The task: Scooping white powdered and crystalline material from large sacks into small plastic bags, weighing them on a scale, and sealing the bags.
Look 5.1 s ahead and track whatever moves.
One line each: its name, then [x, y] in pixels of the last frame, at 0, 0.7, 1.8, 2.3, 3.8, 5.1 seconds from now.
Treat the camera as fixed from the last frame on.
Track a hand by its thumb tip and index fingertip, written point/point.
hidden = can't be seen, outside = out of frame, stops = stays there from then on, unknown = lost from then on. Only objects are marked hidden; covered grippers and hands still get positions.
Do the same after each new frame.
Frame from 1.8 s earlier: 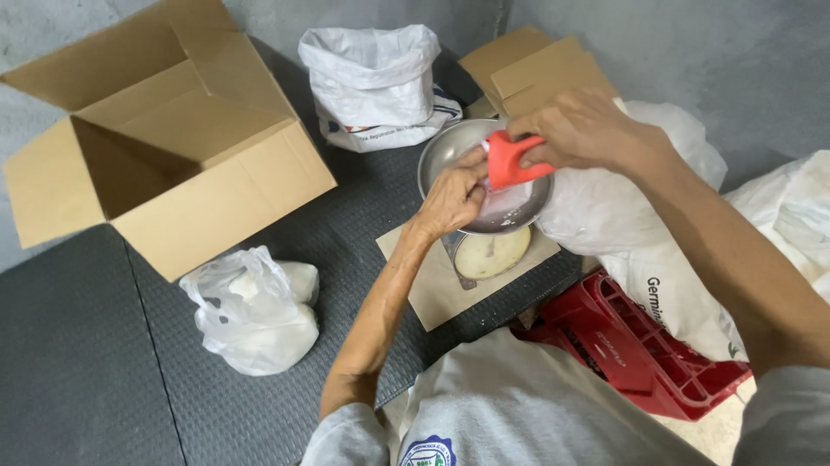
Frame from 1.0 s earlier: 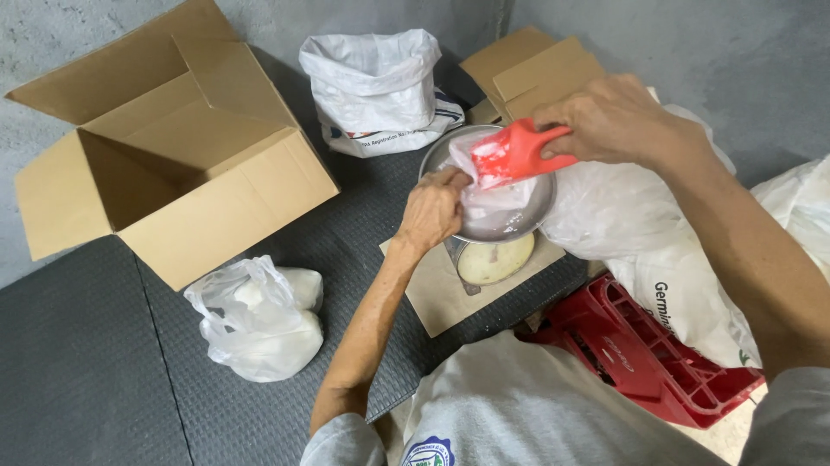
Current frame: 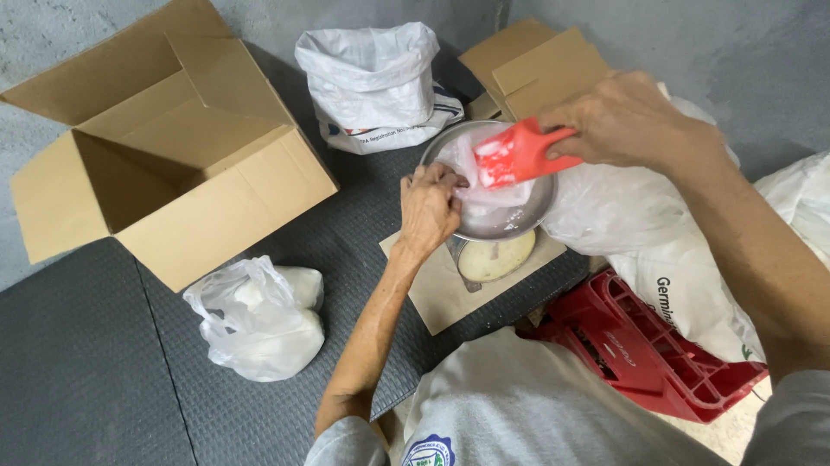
red plastic scoop: [521, 153] [528, 152] [529, 158] [523, 157] [824, 297] [730, 326]
small open clear plastic bag of white powder: [488, 179] [492, 174] [482, 167] [482, 159] [490, 151] [490, 151]
left hand: [449, 200]/[460, 185] [460, 200]/[485, 168] [445, 201]/[452, 165] [452, 191]/[465, 170] [705, 251]/[702, 223] [703, 352]/[681, 302]
right hand: [551, 157]/[540, 127] [557, 163]/[545, 129] [558, 158]/[544, 134] [539, 173]/[534, 148] outside [742, 350]/[755, 343]

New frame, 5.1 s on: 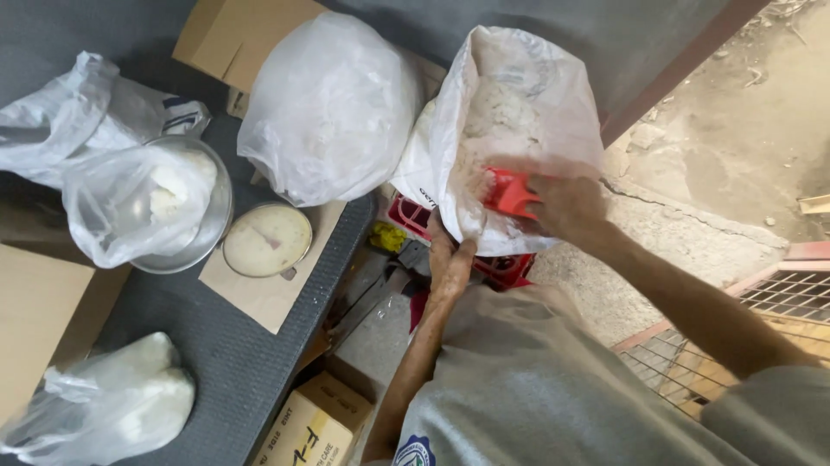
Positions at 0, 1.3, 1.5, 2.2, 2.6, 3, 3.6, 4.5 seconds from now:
red plastic scoop: [511, 193] [503, 167] [505, 163] [503, 150] [522, 149] [523, 147] [494, 131] [473, 157]
large white sack with black lettering: [508, 140] [535, 110] [534, 105] [531, 114] [524, 113] [521, 112] [520, 119] [511, 120]
left hand: [470, 241]/[446, 203] [486, 194]/[444, 160] [482, 192]/[439, 157] [482, 193]/[444, 156] [468, 161]/[430, 126] [441, 156]/[434, 116] [452, 173]/[419, 128] [450, 174]/[424, 123]
right hand: [525, 210]/[537, 195] [508, 179]/[510, 160] [512, 180]/[516, 156] [507, 158]/[515, 137] [542, 165]/[555, 156] [541, 161]/[557, 145] [505, 150]/[513, 127] [484, 168]/[484, 140]

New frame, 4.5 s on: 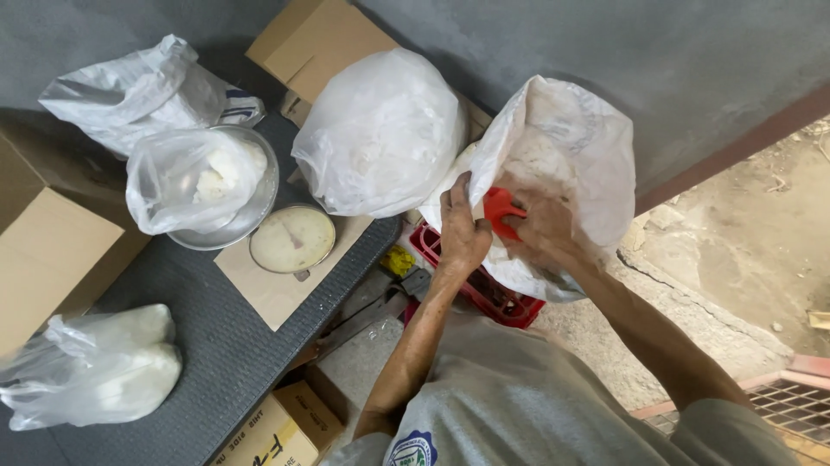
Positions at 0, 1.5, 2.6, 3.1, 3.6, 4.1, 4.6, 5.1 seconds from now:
red plastic scoop: [501, 211] [535, 189] [596, 179] [500, 183] [286, 195] [215, 190] [190, 189] [166, 191]
small open clear plastic bag of white powder: [195, 180] [195, 180] [195, 180] [195, 180] [216, 189] [224, 179] [224, 190] [224, 189]
left hand: [476, 224]/[463, 172] [475, 222]/[456, 176] [526, 223]/[529, 218] [349, 216]/[333, 195] [140, 215]/[114, 217] [163, 178]/[185, 172] [153, 173]/[172, 169] [153, 173]/[171, 169]
right hand: [509, 223]/[514, 198] [547, 207]/[555, 190] [622, 208]/[642, 204] [522, 198]/[546, 186] [311, 204]/[321, 187] [236, 199]/[241, 167] [195, 176]/[194, 167] [156, 169]/[178, 168]

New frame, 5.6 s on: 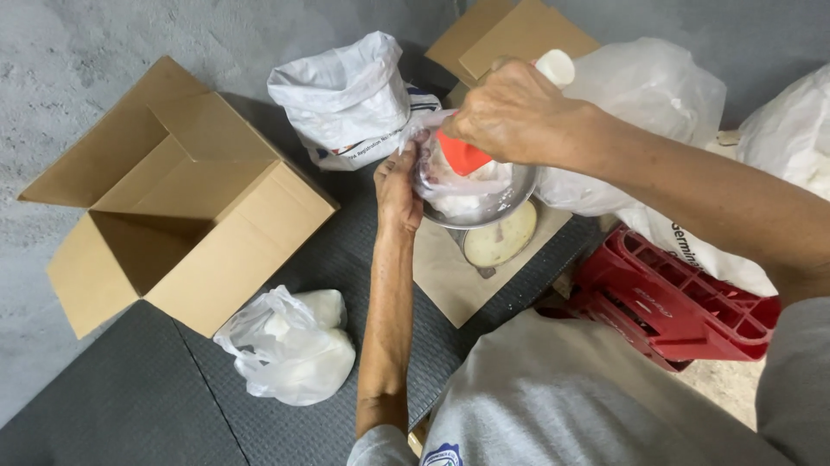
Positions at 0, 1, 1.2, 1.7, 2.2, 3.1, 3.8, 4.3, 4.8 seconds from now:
red plastic scoop: [463, 150] [475, 125] [469, 124] [469, 118] [472, 119] [554, 114] [793, 196] [763, 177] [735, 198]
small open clear plastic bag of white powder: [456, 168] [468, 163] [469, 165] [468, 163] [470, 162] [438, 153] stops
large white sack with black lettering: [776, 162] [776, 162] [776, 162] [776, 162] [776, 162] [776, 162] [776, 162] [782, 187] [792, 184]
left hand: [410, 143]/[425, 137] [447, 147]/[450, 142] [447, 155]/[461, 138] [433, 176]/[458, 152] [443, 174]/[463, 149] [401, 157]/[385, 152] [762, 216]/[718, 162] [724, 242]/[676, 194] [732, 227]/[686, 188]
right hand: [477, 129]/[480, 127] [492, 116]/[467, 96] [488, 115]/[486, 92] [493, 110]/[460, 87] [492, 115]/[461, 88] [597, 129]/[611, 105] [813, 220]/[826, 197] [789, 186]/[787, 169] [744, 212]/[760, 201]

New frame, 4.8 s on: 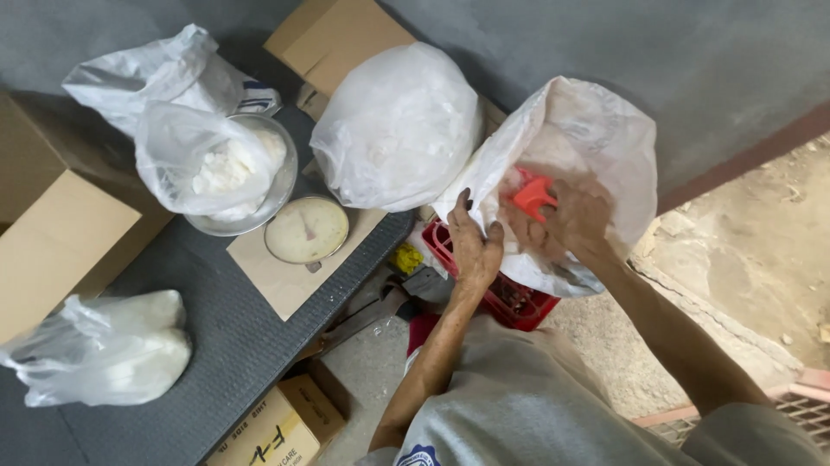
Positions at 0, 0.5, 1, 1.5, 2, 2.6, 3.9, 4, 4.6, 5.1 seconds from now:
red plastic scoop: [532, 194] [526, 197] [525, 207] [567, 196] [590, 194] [553, 177] [212, 174] [198, 176] [155, 174] [194, 164]
small open clear plastic bag of white powder: [210, 160] [210, 160] [210, 160] [210, 160] [210, 160] [210, 160] [210, 179] [216, 179] [224, 179] [228, 178]
large white sack with black lettering: [555, 184] [563, 181] [569, 186] [568, 182] [561, 194] [540, 204] [309, 230] stops
left hand: [496, 226]/[463, 191] [503, 225]/[470, 187] [501, 213]/[466, 180] [491, 207]/[467, 169] [496, 199]/[487, 160] [496, 210]/[479, 189] [166, 180]/[180, 168] [171, 181]/[187, 171] [173, 180]/[190, 169] [166, 182]/[183, 167]
right hand: [537, 207]/[551, 197] [537, 206]/[551, 188] [527, 212]/[541, 194] [582, 218]/[599, 214] [616, 223]/[634, 218] [594, 199]/[614, 191] [227, 167]/[201, 147] [202, 171]/[192, 156] [150, 154]/[160, 155] [214, 140]/[213, 146]

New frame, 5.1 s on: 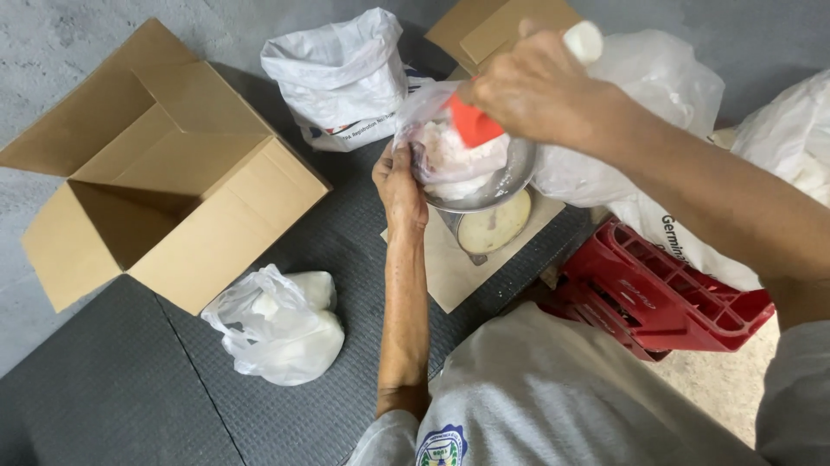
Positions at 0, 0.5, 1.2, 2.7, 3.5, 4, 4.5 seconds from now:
red plastic scoop: [473, 120] [485, 110] outside [795, 255] [767, 243] [779, 228] [787, 224]
small open clear plastic bag of white powder: [451, 145] [450, 139] [503, 138] [547, 132] stops
large white sack with black lettering: [759, 179] [759, 179] [759, 179] outside outside outside outside
left hand: [402, 143]/[413, 129] [409, 143]/[400, 127] [521, 159]/[490, 138] [768, 277]/[710, 233] [777, 273]/[713, 229] [795, 269]/[737, 220] [787, 265]/[726, 222]
right hand: [510, 94]/[503, 101] [505, 134]/[501, 102] outside [809, 267]/[822, 267] [787, 259]/[790, 231] [781, 233]/[790, 218] [799, 225]/[806, 220]

